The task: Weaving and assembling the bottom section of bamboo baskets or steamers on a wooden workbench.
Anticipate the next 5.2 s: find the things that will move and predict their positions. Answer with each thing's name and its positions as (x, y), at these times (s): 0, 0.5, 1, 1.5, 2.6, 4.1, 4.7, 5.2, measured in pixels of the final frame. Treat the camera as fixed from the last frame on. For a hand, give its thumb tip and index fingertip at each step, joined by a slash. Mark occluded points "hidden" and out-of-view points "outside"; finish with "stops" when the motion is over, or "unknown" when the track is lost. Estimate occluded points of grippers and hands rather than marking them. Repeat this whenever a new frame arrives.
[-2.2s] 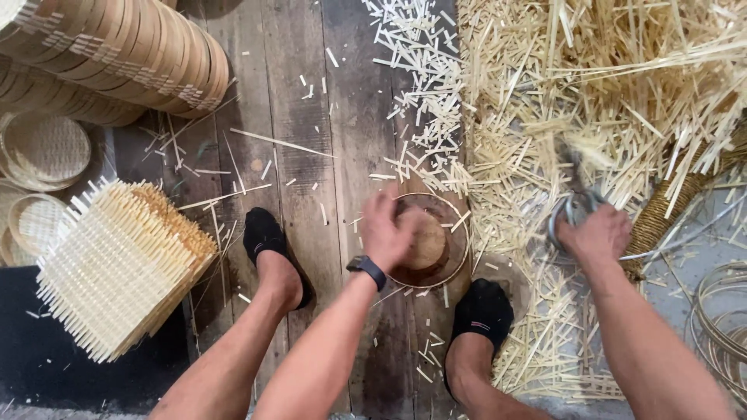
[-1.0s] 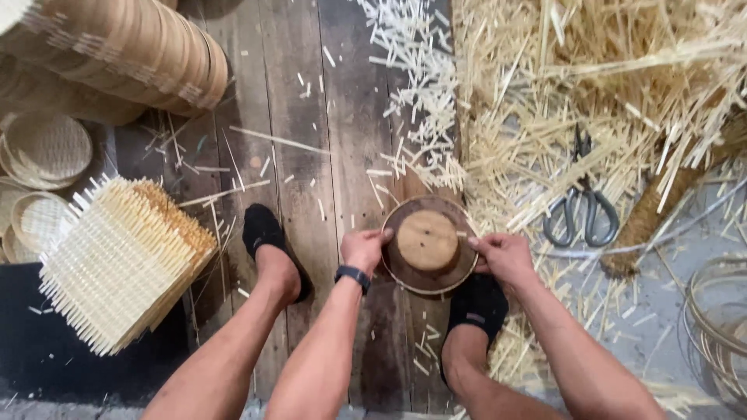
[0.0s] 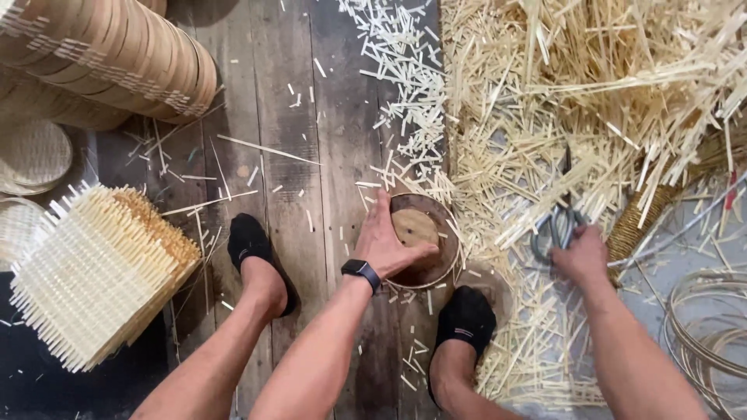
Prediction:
gray-handled scissors: (564, 212) (530, 278) (485, 240) (575, 210) stops
round wooden mold: (416, 239) (416, 238) (413, 246) (410, 240) (476, 241) (419, 233) hidden hidden
round woven bamboo tray: (416, 241) (415, 240) (413, 248) (408, 242) (349, 254) outside hidden hidden
square woven bamboo mat: (91, 278) (91, 278) (91, 278) (91, 278) (91, 278) (73, 264) (380, 233) (405, 240)
woven bamboo offcut strip: (546, 203) (549, 218) (420, 211) (405, 185) (405, 185) (405, 185) hidden hidden
left hand: (436, 246)/(379, 186) (435, 265)/(417, 210) (409, 275)/(429, 226) (364, 249)/(367, 255) (312, 265)/(317, 271) (152, 271)/(146, 271) (396, 283)/(400, 278) (361, 239)/(353, 233)
right hand: (554, 245)/(584, 228) (515, 281)/(523, 289) (497, 251)/(515, 247) (502, 244)/(514, 231) (477, 262)/(501, 205) (461, 235)/(457, 238) (470, 224)/(457, 225) (450, 238)/(460, 241)

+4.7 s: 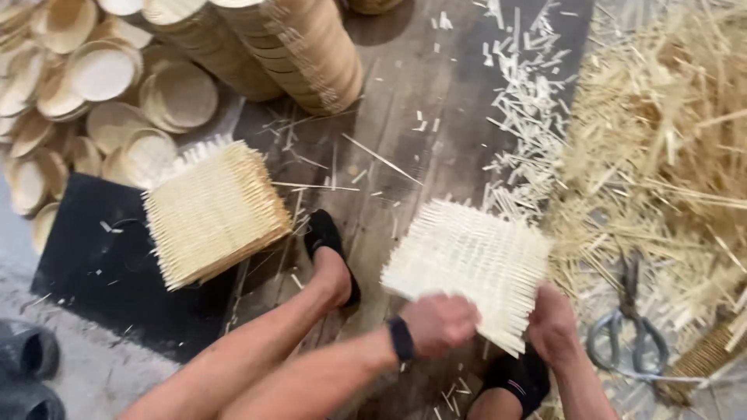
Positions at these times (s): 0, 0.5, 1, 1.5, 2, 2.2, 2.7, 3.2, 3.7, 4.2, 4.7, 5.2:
square woven bamboo mat: (467, 271) (468, 286) (473, 280) (476, 266) (477, 265) (476, 265) (455, 260) (484, 268) stops
curved bamboo rim strip: hidden hidden hidden hidden outside outside outside (704, 345) (660, 323) (625, 365) (550, 383) (534, 321)
left hand: (459, 321)/(465, 317) (420, 274)/(412, 266) (452, 310)/(475, 283) (458, 298)/(481, 281) (451, 312)/(485, 278) (449, 313)/(482, 280) (439, 297)/(460, 262) (628, 330)/(633, 339) (614, 338)/(625, 340) (644, 316)/(650, 291) (530, 253)/(522, 303) (456, 220)/(501, 255)
right hand: (531, 292)/(516, 289) (504, 299)/(512, 305) (508, 298)/(512, 298) (514, 292)/(520, 294) outside outside outside (694, 403)/(718, 404) outside (658, 326)/(657, 303) (532, 311)/(534, 293) (577, 288)/(572, 274)

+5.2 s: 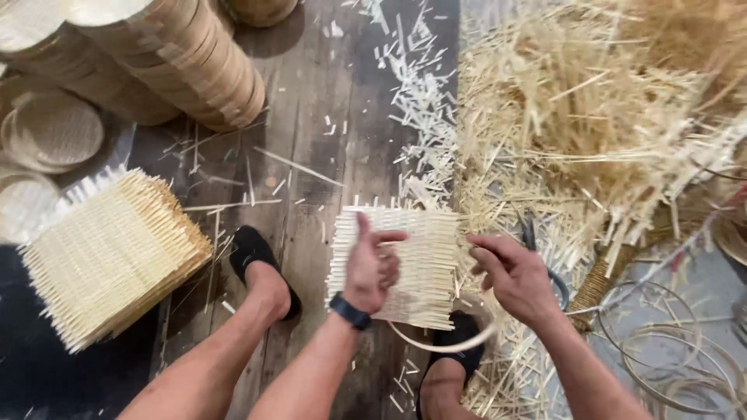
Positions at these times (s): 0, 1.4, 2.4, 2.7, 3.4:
curved bamboo rim strip: (441, 297) (630, 284) (435, 353) (397, 254) (395, 242)
left hand: (356, 216)/(404, 241) (442, 237)/(443, 223) (364, 203)/(395, 268) (320, 197)/(340, 210) (336, 204)/(341, 211)
right hand: (471, 258)/(465, 246) (691, 310)/(673, 315) (399, 267)/(387, 257) (485, 202)/(459, 220) (446, 230)/(450, 224)

